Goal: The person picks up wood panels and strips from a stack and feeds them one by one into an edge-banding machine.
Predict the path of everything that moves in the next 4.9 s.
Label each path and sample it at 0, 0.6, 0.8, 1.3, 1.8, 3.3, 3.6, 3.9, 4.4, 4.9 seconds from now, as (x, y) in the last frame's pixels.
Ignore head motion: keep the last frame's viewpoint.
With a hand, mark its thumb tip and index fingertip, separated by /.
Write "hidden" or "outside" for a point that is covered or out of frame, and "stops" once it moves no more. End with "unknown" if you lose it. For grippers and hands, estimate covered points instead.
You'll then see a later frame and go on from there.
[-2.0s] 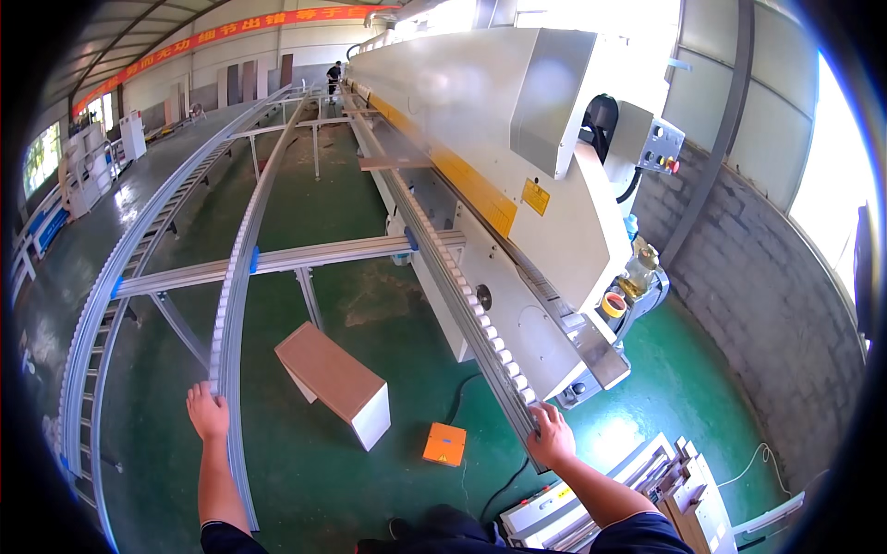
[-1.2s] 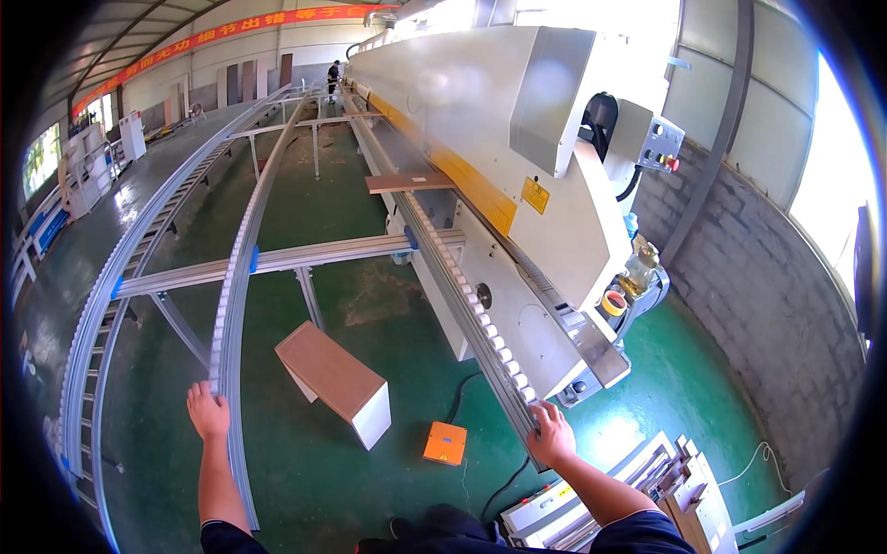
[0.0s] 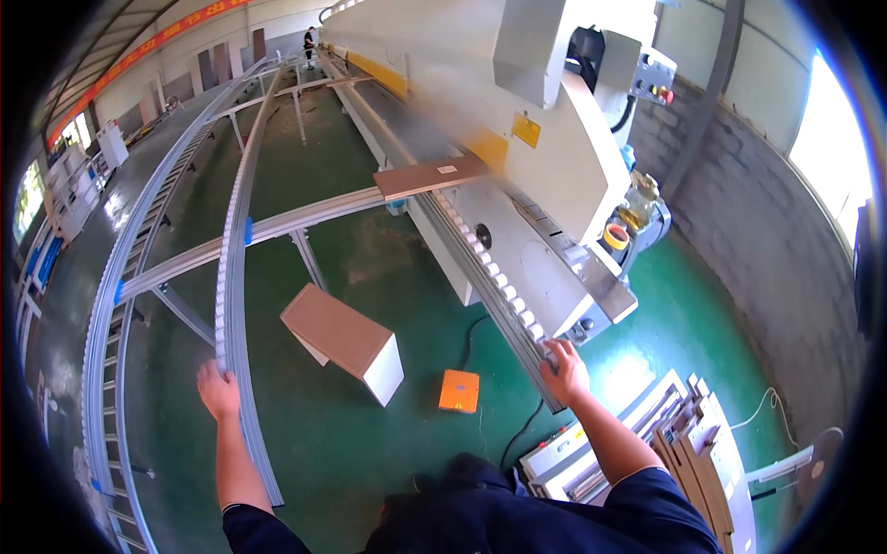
brown wood panel with round green and yellow stickers: (432, 176) (432, 176) (432, 176) (432, 176) (530, 280) (733, 499) (669, 552) (648, 544) (642, 532) (642, 532)
left hand: (224, 373)/(217, 366) (222, 371)/(216, 366) (223, 370)/(217, 366) (224, 371)/(219, 367) (223, 373)/(218, 369) (447, 515)/(443, 512) (453, 506)/(450, 507) (469, 523)/(465, 523) (448, 540)/(444, 540) (478, 510)/(473, 511)
right hand: (546, 364)/(548, 344) (596, 330)/(586, 331) (591, 324)/(580, 326) (569, 309)/(562, 312) (556, 290)/(548, 293) (687, 521)/(693, 514) outside (625, 553)/(623, 552) outside (620, 539)/(616, 541)

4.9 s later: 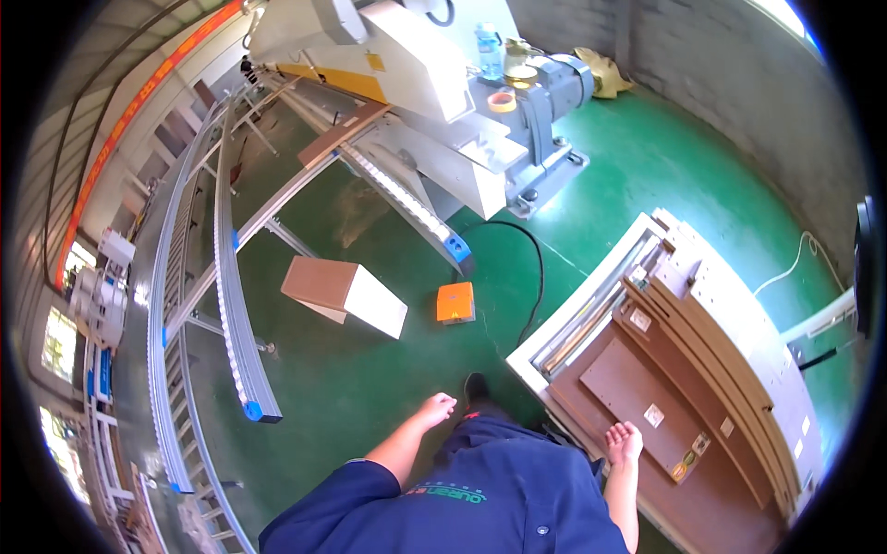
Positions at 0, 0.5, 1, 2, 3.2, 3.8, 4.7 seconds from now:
brown wood panel with white label: (342, 134) (342, 134) (342, 134) (477, 211) (665, 419) (665, 411) (656, 402)
left hand: (455, 400)/(454, 403) (369, 304)/(377, 311) (319, 209)/(334, 221) (387, 280)/(406, 267) (599, 365)/(590, 355) (585, 374)/(583, 356) (590, 382)/(581, 366)
right hand: (629, 422)/(625, 425) (611, 401)/(606, 400) (599, 395)/(595, 394) (587, 308)/(584, 289) (657, 460)/(656, 463) (664, 473)/(662, 486) (674, 472)/(688, 479)

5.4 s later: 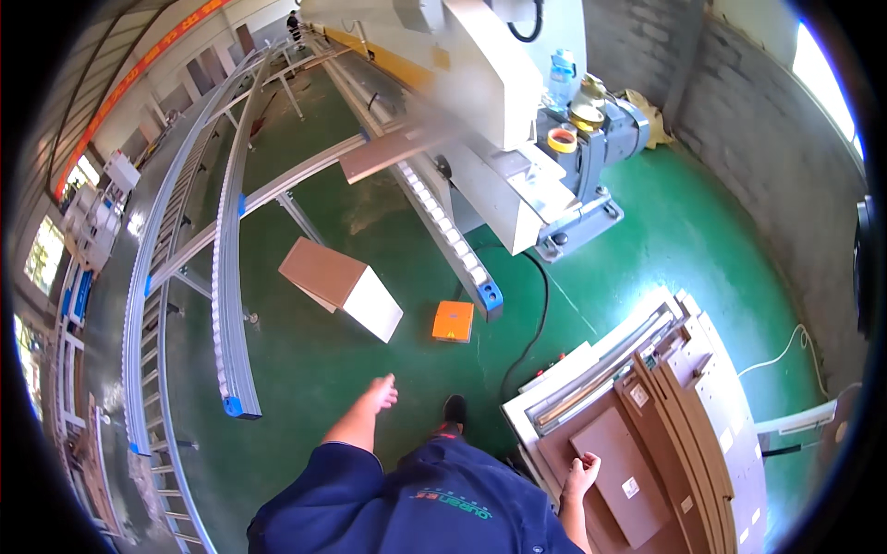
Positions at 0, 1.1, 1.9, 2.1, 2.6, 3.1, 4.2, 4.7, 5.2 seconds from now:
brown wood panel with white label: (395, 148) (467, 217) (606, 459) (601, 489) (625, 491) (622, 483) (626, 475) stops
left hand: (392, 374)/(393, 385) (394, 271)/(402, 258) (512, 388)/(534, 385) (540, 415)/(554, 413) (588, 435)/(585, 421) (586, 430)/(584, 406) (476, 423)/(472, 422) (433, 418)/(429, 421) (343, 241)/(355, 252)
right hand: (577, 460)/(584, 454) (572, 440)/(577, 435) (654, 534)/(657, 526) outside/(626, 553) outside/(643, 551) (629, 535)/(647, 538) (588, 530)/(594, 523) (595, 471)/(613, 447) (596, 458)/(601, 455)

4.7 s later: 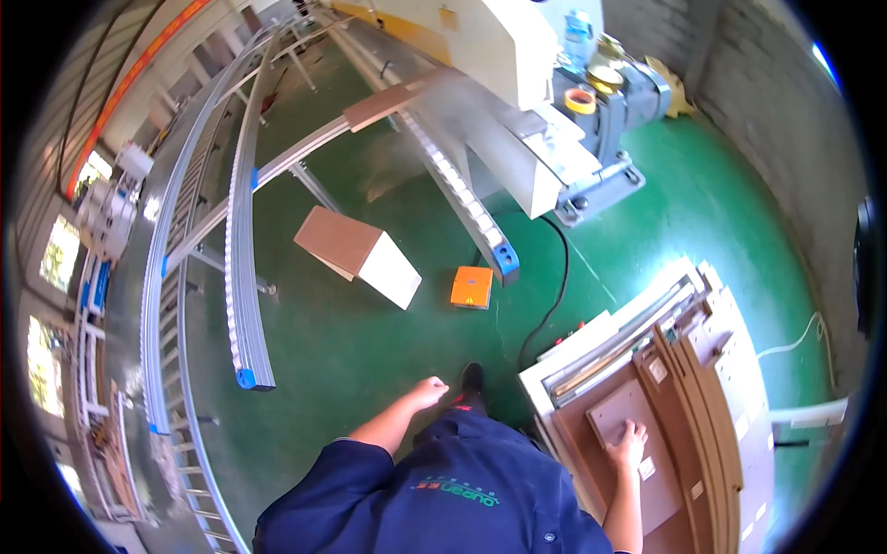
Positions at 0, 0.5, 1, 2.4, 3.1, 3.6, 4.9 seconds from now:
brown wood panel with white label: (395, 98) (395, 98) (457, 137) (642, 476) (653, 464) (649, 461) (644, 452)
left hand: (448, 385)/(444, 389) (355, 206)/(368, 217) (387, 168)/(395, 172) (606, 398)/(601, 381) (604, 402)/(607, 380) (604, 406)/(608, 385) (390, 260)/(399, 271)
right hand: (609, 447)/(629, 423) (611, 433)/(616, 430) (587, 451)/(590, 447) (643, 527)/(646, 532) (651, 513)/(671, 515) (650, 514)/(670, 515) (615, 413)/(627, 402)

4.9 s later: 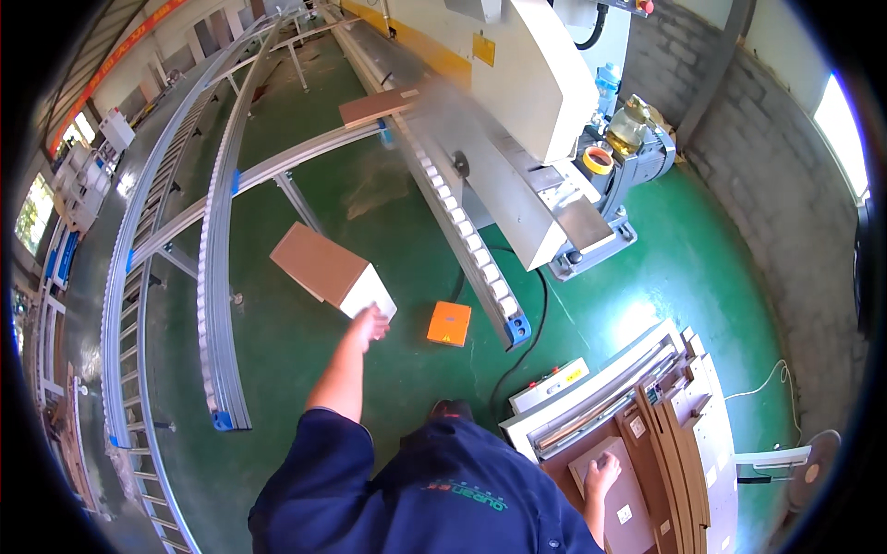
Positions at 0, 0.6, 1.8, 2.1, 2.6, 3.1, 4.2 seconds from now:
brown wood panel with white label: (381, 107) (381, 107) (551, 413) (597, 496) (625, 508) stops
left hand: (375, 302)/(382, 313) (331, 177)/(341, 192) (429, 354)/(449, 340) (540, 439)/(551, 423) (596, 468)/(590, 440) (587, 462)/(584, 441) (435, 402)/(430, 407)
right hand: (594, 464)/(605, 454) (574, 499)/(584, 495) (689, 465)/(671, 465) (635, 542)/(627, 541) (629, 547)/(641, 553) (627, 544)/(644, 550) (610, 473)/(623, 468)

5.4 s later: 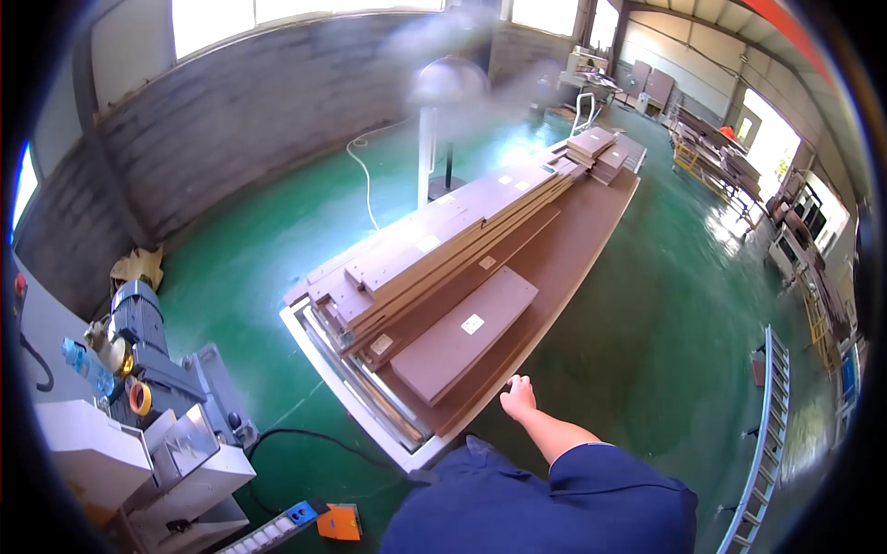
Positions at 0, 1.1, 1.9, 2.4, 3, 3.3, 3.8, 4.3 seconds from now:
brown wood panel with white label: hidden (196, 532) (395, 406) (492, 341) (477, 325) (476, 325) (470, 340) (470, 340)
right hand: (506, 393)/(510, 383) (464, 378)/(461, 365) (506, 263)/(494, 276) (541, 303)/(549, 297) (520, 294)/(529, 278) (519, 292)/(527, 277) (528, 319)/(526, 308) (448, 349)/(437, 341)

